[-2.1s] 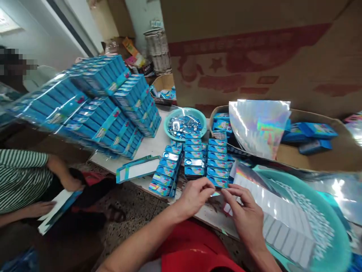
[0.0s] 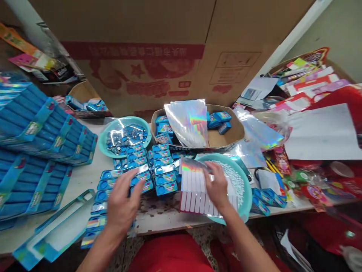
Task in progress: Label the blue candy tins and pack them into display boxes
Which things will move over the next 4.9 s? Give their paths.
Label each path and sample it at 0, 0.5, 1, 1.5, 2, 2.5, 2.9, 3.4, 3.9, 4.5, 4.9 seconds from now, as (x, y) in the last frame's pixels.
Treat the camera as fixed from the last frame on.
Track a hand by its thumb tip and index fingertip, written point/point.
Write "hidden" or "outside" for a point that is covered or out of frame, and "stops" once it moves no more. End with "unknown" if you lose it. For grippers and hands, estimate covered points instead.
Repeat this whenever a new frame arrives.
holographic sticker sheet: (203, 189) (203, 195) (200, 195) (201, 198) (204, 196) (205, 196) (204, 202) (204, 202) (204, 202) (199, 194) (202, 197)
holographic label strip: hidden hidden hidden hidden (219, 175) (228, 182) (192, 189) (97, 203) (103, 200) (110, 190) (110, 190)
left hand: (142, 179)/(142, 169) (214, 168)/(211, 166) (214, 164)/(213, 168) (216, 166)/(214, 170) (217, 166)/(216, 170) (222, 163)/(222, 160) (183, 192)/(187, 197) (84, 210)/(85, 209) (93, 201)/(100, 195) (159, 177)/(163, 170) (212, 171)/(210, 169)
right hand: (206, 172)/(203, 164) (218, 172)/(223, 163) (220, 180)/(219, 173) (221, 183)/(221, 172) (219, 182)/(223, 172) (236, 181)/(236, 184) (195, 189)/(198, 190) (102, 205)/(104, 209) (104, 202)/(104, 196) (203, 174)/(201, 167) (228, 176)/(227, 171)

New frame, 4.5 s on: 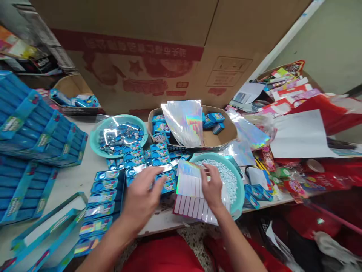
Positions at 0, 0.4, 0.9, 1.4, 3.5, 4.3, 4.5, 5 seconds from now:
holographic sticker sheet: (198, 193) (199, 196) (202, 195) (209, 196) (200, 194) (203, 193) stops
holographic label strip: hidden hidden hidden (224, 182) (106, 185) stops
holographic label strip: hidden hidden hidden hidden hidden (229, 172) (211, 172) (89, 181)
left hand: (163, 175)/(166, 169) (209, 170)/(207, 169) (211, 164)/(209, 168) (228, 182)/(226, 180) (211, 168)/(211, 169) (221, 160)/(221, 157) (210, 175)/(210, 175) (87, 181)/(90, 179)
right hand: (203, 173)/(201, 166) (224, 175)/(223, 169) (215, 179)/(214, 172) (231, 182)/(229, 183) (221, 179)/(220, 174) (233, 172)/(232, 175) (214, 174)/(215, 176) (102, 177)/(102, 181)

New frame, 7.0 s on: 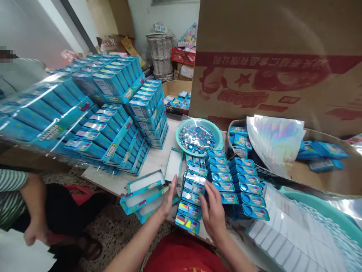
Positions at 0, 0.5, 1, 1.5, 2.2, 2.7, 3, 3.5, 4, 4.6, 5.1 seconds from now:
holographic sticker sheet: (294, 234) (294, 234) (294, 234) (294, 234) (294, 234) (288, 223) (284, 208) (327, 254) (334, 260) (320, 247) (320, 247)
display box of blue candy tins: (191, 198) (142, 175) (20, 119) (52, 111) (101, 96) stops
holographic label strip: hidden hidden hidden hidden hidden hidden hidden hidden hidden (328, 227) (227, 197)

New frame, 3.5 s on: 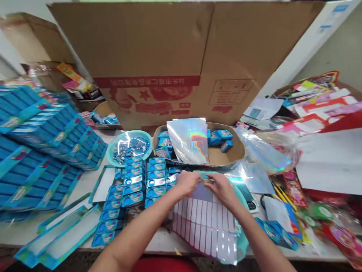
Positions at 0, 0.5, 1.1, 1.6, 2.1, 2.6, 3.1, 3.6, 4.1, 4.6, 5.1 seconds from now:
holographic sticker sheet: (205, 219) (207, 222) (195, 216) (195, 216) (195, 216) (195, 216) (202, 219) (199, 214) (185, 213) stops
holographic label strip: hidden hidden (180, 199) (127, 202) (131, 201) stops
holographic label strip: hidden hidden hidden hidden hidden hidden hidden hidden (185, 187) (129, 192) (133, 190)
left hand: (200, 179)/(200, 182) (201, 179)/(199, 183) (178, 201)/(180, 200) (115, 205)/(120, 204) (119, 205)/(122, 202) (122, 209)/(120, 198) (194, 178)/(195, 176) (195, 175)/(194, 180) (177, 187)/(179, 193) (118, 191)/(120, 191) (125, 200)/(127, 193)
right hand: (205, 180)/(205, 177) (212, 195)/(210, 187) (178, 198)/(181, 198) (126, 200)/(130, 201) (132, 199)/(134, 194) (146, 198)/(145, 189) (199, 179)/(201, 182) (205, 190)/(203, 187) (184, 184)/(186, 187) (133, 189)/(133, 192) (126, 197)/(128, 189)

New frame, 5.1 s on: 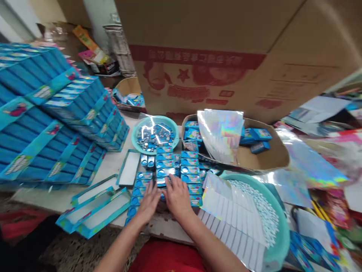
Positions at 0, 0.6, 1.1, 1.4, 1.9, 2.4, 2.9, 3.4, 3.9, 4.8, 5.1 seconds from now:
holographic sticker sheet: (233, 219) (238, 227) (243, 225) (246, 227) (234, 219) (234, 219) (241, 227) (243, 225) (236, 221) stops
holographic label strip: hidden hidden hidden (245, 192) (168, 176) (164, 174) stops
holographic label strip: hidden hidden hidden hidden hidden hidden hidden hidden (246, 193) (163, 166) (163, 166)
left hand: (160, 190)/(157, 182) (232, 181)/(229, 182) (231, 179)/(228, 183) (244, 179)/(243, 175) (163, 178)/(166, 176) (156, 178)/(157, 173) (214, 181)/(214, 175) (231, 176)/(227, 180) (247, 191)/(245, 185) (153, 168)/(155, 165) (160, 173)/(158, 170)
right hand: (164, 189)/(164, 180) (234, 184)/(231, 182) (241, 196)/(238, 189) (258, 197)/(256, 198) (176, 175)/(176, 178) (166, 176)/(165, 170) (228, 182)/(228, 181) (239, 191)/(235, 182) (260, 194)/(255, 194) (169, 162)/(170, 158) (165, 171)/(166, 162)

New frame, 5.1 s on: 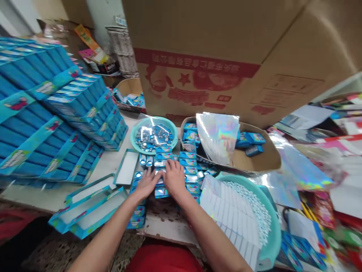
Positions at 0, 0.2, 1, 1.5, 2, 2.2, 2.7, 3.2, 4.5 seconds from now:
holographic sticker sheet: (231, 218) (228, 219) (241, 222) (236, 214) (236, 214) (236, 214) (236, 214) (246, 230) (253, 225)
holographic label strip: hidden hidden hidden (233, 186) (160, 157) (163, 157) stops
left hand: (160, 173)/(157, 169) (176, 169)/(173, 162) (225, 178)/(223, 181) (230, 188)/(228, 193) (153, 156)/(155, 155) (153, 158)/(155, 156) (160, 160)/(157, 156) (221, 182)/(221, 180) (220, 181)/(220, 182)
right hand: (165, 170)/(166, 162) (214, 173)/(213, 169) (239, 193)/(235, 189) (239, 185)/(237, 187) (167, 156)/(166, 158) (170, 155)/(170, 153) (182, 163)/(181, 156) (225, 186)/(226, 184) (230, 193)/(226, 189)

